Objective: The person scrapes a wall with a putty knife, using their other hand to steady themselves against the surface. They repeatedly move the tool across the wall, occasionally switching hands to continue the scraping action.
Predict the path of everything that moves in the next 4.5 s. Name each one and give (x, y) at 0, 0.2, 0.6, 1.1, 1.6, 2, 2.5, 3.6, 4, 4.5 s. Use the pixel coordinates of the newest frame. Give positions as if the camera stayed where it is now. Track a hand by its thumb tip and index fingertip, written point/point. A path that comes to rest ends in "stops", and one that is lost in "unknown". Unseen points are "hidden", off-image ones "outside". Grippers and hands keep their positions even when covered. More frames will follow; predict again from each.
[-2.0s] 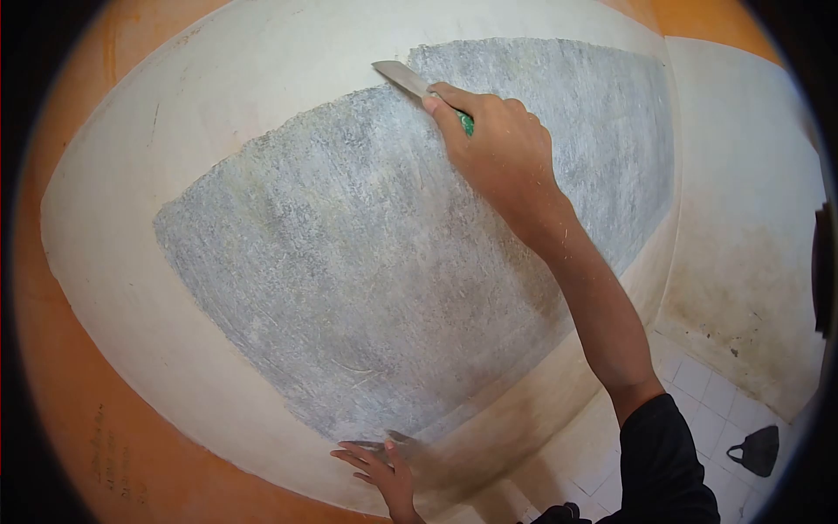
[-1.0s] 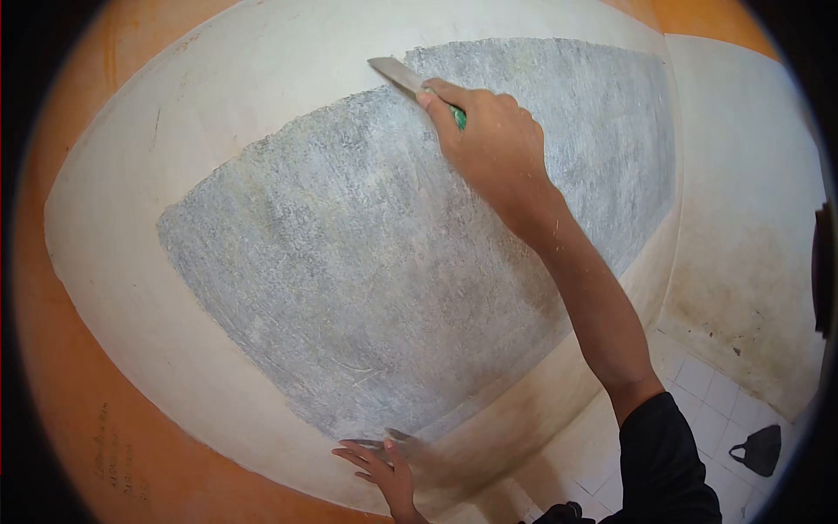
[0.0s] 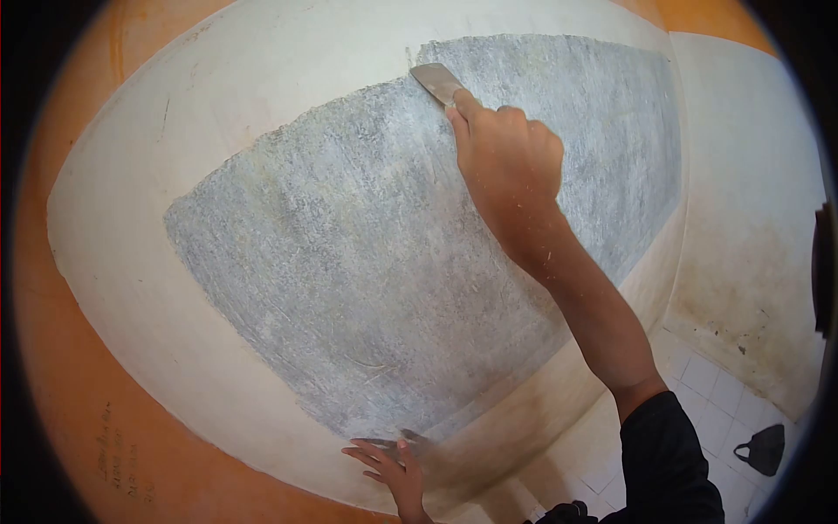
putty knife with green handle: (448, 92) (453, 105) (444, 76) (448, 76) (450, 76) (446, 63) (453, 64) (462, 79) (449, 71) (478, 130)
right hand: (458, 120)/(464, 107) (463, 127)/(471, 115) (451, 97)/(465, 94) (450, 103)/(463, 102) (464, 105)/(475, 102) (461, 95)/(472, 91) (473, 95)/(480, 88) (482, 115)/(483, 101) (473, 122)/(475, 93) (503, 172)/(480, 136)

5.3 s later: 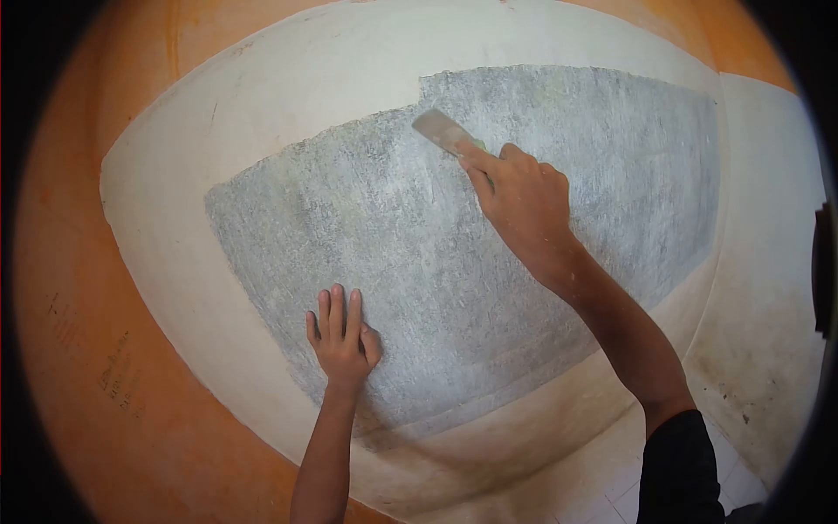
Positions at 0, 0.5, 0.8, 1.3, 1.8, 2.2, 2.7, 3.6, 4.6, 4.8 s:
putty knife with green handle: (454, 138) (451, 132) (449, 134) (457, 143) (445, 123) (450, 134) (426, 135) (406, 137) (402, 117) (401, 108)
right hand: (467, 165)/(465, 151) (470, 152)/(468, 147) (464, 152)/(462, 144) (478, 165)/(475, 153) (471, 152)/(470, 147) (461, 157)/(461, 151) (439, 170)/(440, 160) (421, 158)/(421, 153) (414, 141)/(417, 139) (417, 136)/(417, 135)

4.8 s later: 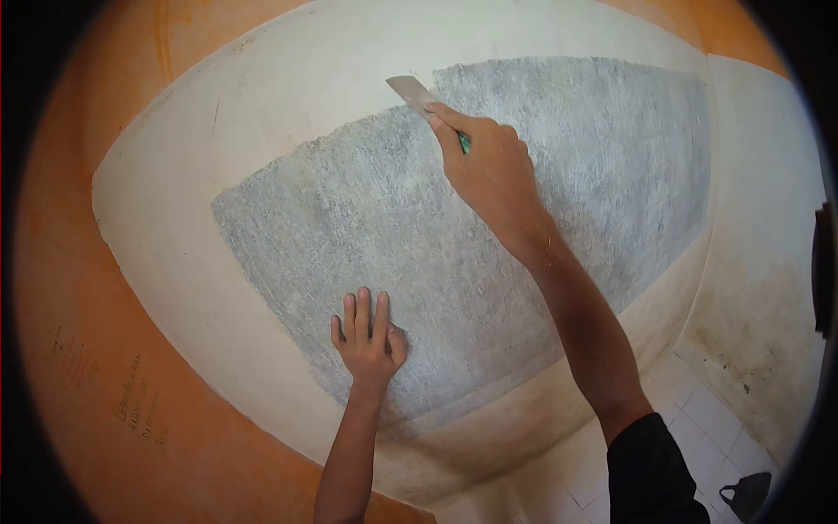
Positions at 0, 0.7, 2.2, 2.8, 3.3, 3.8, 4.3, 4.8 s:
putty knife with green handle: (424, 103) (453, 115) (449, 124) (446, 117) (447, 108) (452, 121) (458, 126) (446, 105)
right hand: (443, 132)/(439, 130) (460, 149)/(462, 140) (460, 151)/(463, 144) (460, 143)/(456, 130) (459, 137)/(457, 126) (465, 145)/(463, 133) (469, 151)/(468, 142) (462, 144)/(463, 144)

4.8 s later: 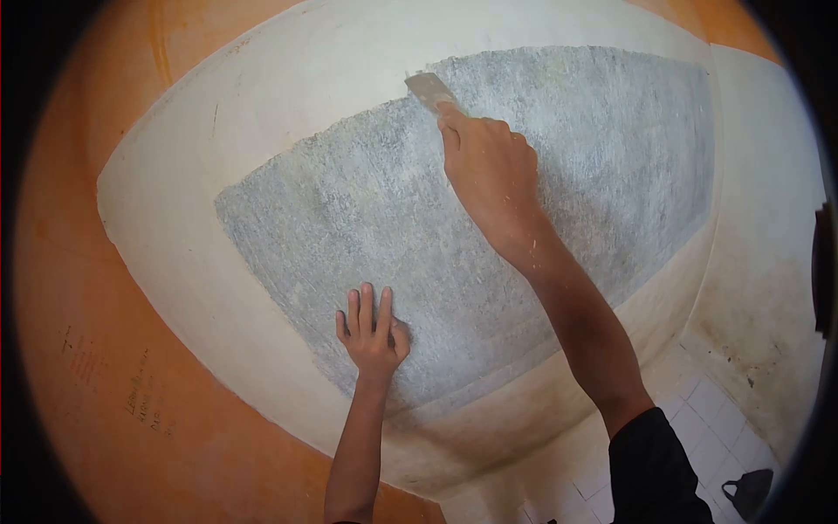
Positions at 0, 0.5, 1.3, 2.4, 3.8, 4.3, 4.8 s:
putty knife with green handle: (437, 98) (430, 103) (430, 92) (435, 153) (465, 96) (465, 99) (463, 91)
left hand: (388, 320)/(385, 290) (388, 321)/(385, 291) (388, 321)/(386, 290) (469, 183)/(426, 170) (477, 113)/(454, 106) (479, 121)/(456, 108) (480, 120)/(461, 106)
right hand: (454, 136)/(456, 136) (443, 130)/(443, 123) (438, 121)/(436, 120) (449, 188)/(433, 161) (554, 322)/(579, 282) (558, 331)/(576, 291) (556, 330)/(578, 291)

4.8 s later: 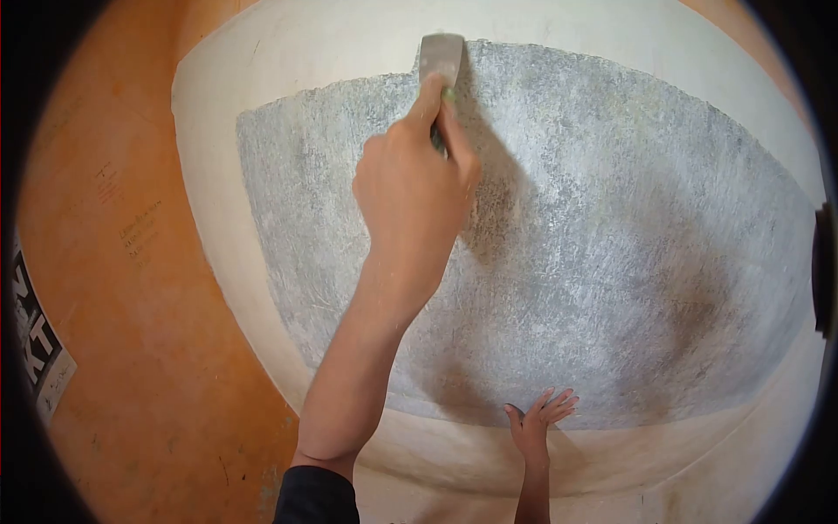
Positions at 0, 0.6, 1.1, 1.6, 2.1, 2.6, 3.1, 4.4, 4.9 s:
putty knife with green handle: (439, 76) (464, 90) (422, 80) (416, 77) (418, 76) (410, 147) (395, 116) (375, 146) (382, 86)
left hand: (444, 119)/(439, 97) (462, 131)/(454, 110) (421, 119)/(420, 112) (407, 110)/(407, 100) (413, 101)/(410, 90) (411, 187)/(407, 162) (395, 143)/(386, 135) (376, 180)/(379, 161) (381, 117)/(383, 104)
right hand: (506, 408)/(552, 389) (508, 412)/(552, 390) (508, 412)/(551, 391) (508, 412)/(553, 390) (507, 412)/(552, 390) (509, 421)/(549, 394) (508, 415)/(548, 396) (565, 322)/(573, 290) (564, 323)/(571, 291)

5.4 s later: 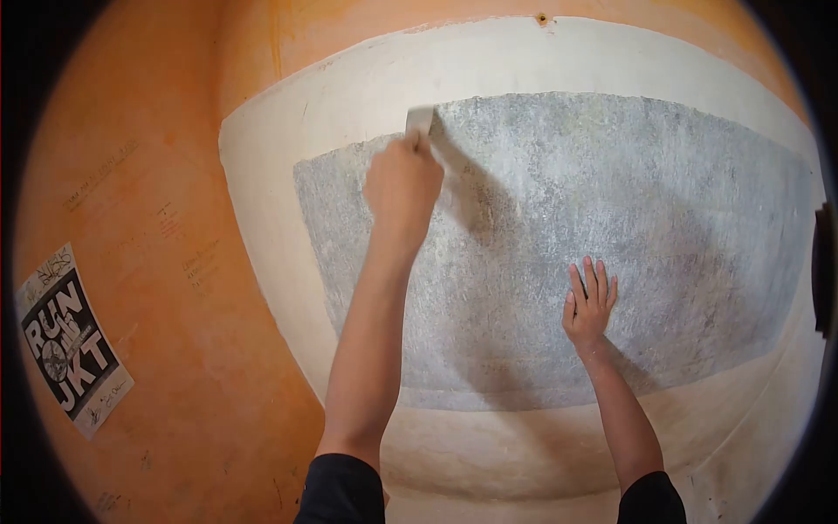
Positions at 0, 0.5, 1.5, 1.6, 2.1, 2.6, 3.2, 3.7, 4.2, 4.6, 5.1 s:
putty knife with green handle: (418, 127) (420, 134) (431, 161) (427, 138) (431, 152) (430, 144) (429, 127) (428, 130) (432, 143) (437, 133) (415, 167)
left hand: (422, 144)/(415, 139) (427, 155)/(422, 149) (435, 179)/(433, 171) (435, 159)/(431, 152) (436, 168)/(431, 163) (435, 152)/(428, 148) (438, 147)/(434, 147) (437, 151)/(432, 145) (445, 169)/(436, 151) (450, 164)/(439, 143) (424, 187)/(419, 180)

